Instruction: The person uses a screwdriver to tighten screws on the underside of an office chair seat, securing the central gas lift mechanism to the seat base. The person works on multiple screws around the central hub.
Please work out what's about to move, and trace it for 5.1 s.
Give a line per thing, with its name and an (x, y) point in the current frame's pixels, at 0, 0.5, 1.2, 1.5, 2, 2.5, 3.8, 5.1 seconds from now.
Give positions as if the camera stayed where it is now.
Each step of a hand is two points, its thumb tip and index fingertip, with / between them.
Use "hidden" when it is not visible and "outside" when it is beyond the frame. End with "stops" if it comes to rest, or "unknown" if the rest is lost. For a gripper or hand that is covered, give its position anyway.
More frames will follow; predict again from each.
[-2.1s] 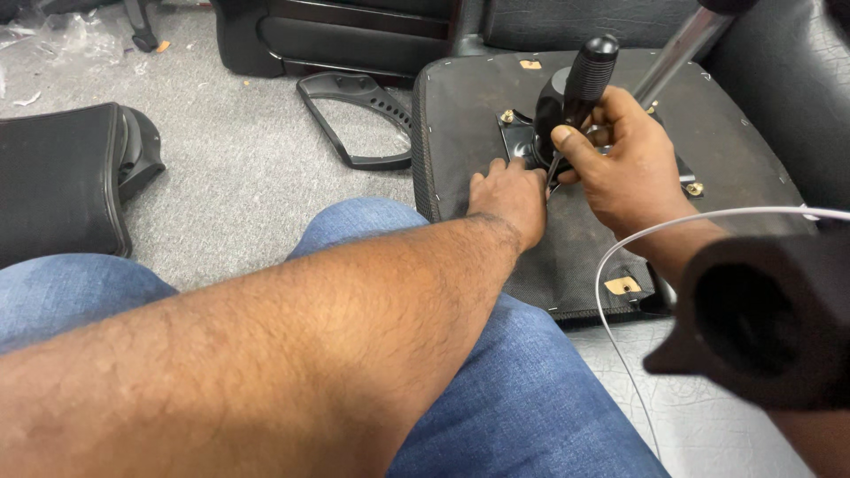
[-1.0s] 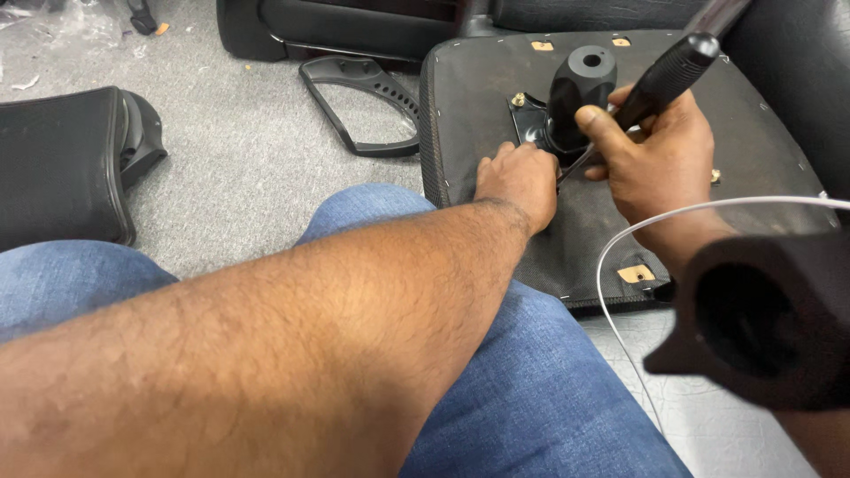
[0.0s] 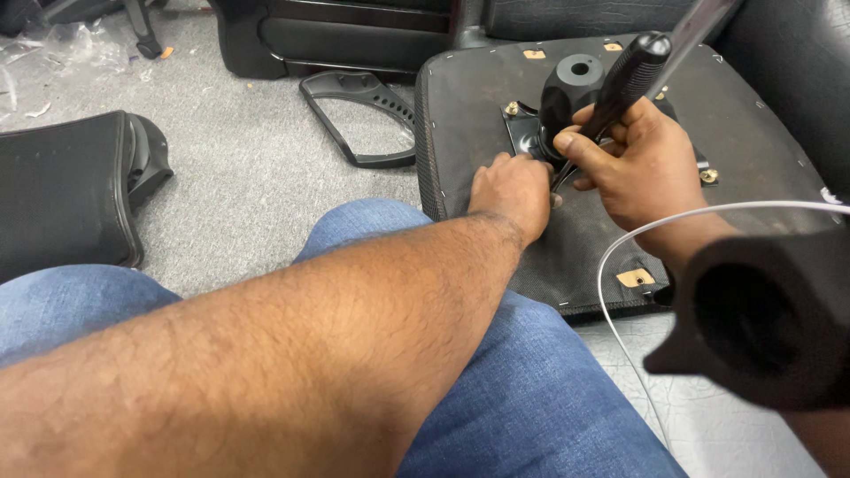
black-handled screwdriver: (614, 102) (634, 99) (615, 93) (625, 100) (629, 92) (604, 92) (587, 86) (625, 97)
right hand: (569, 142)/(579, 122) (584, 129)/(599, 117) (577, 130)/(590, 106) (582, 127)/(583, 101) (587, 114)/(587, 111) (579, 132)/(589, 104) (573, 129)/(577, 107) (571, 129)/(587, 105)

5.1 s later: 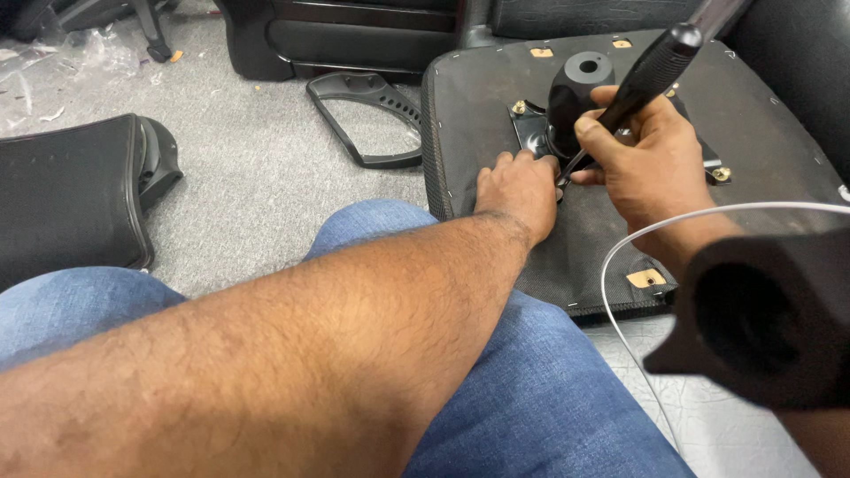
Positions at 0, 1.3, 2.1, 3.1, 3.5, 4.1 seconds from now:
black-handled screwdriver: (635, 93) (603, 86) (614, 102) (612, 89) (620, 89) (623, 81)
right hand: (580, 126)/(596, 102) (584, 118)/(586, 90) (594, 132)/(595, 105) (585, 128)/(597, 95) (589, 121)/(591, 97) (597, 117)/(595, 103)

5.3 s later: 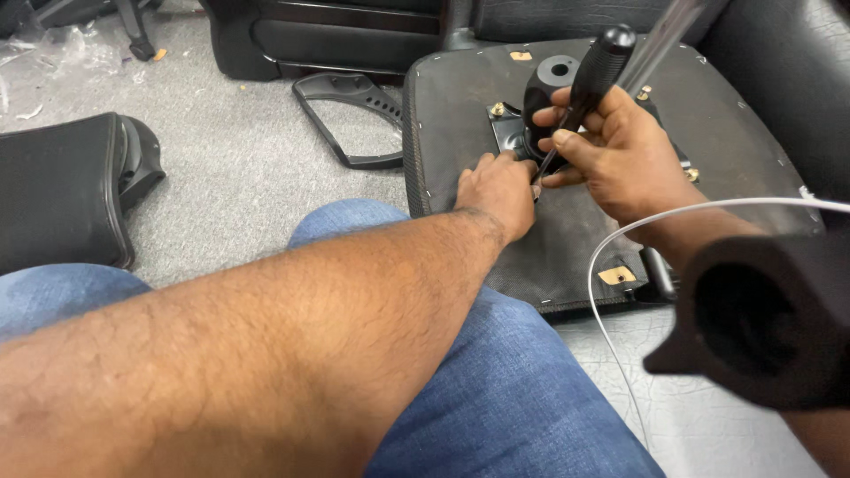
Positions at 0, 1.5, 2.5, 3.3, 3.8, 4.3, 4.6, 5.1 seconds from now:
black-handled screwdriver: (586, 94) (589, 108) (572, 99) (554, 110) (558, 95) (567, 98) (566, 100) (562, 93)
right hand: (552, 132)/(557, 101) (544, 137)/(563, 119) (548, 138)/(550, 109) (527, 143)/(559, 124) (524, 135)/(561, 114) (539, 141)/(546, 109) (531, 139)/(546, 106) (532, 132)/(556, 108)

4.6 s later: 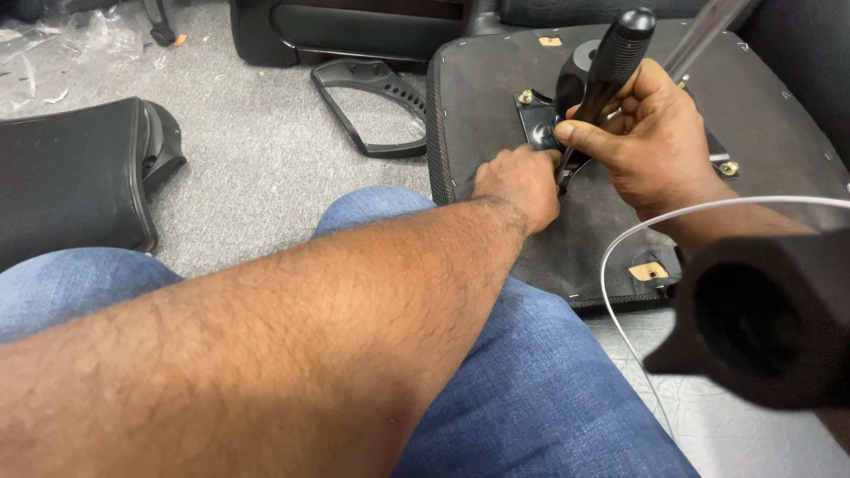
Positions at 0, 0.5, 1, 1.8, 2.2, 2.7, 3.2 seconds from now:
right hand: (563, 126)/(581, 90) (564, 118)/(591, 92) (655, 7)/outside (595, 40)/outside (613, 76)/outside (592, 71)/(623, 3) (611, 120)/(674, 20)

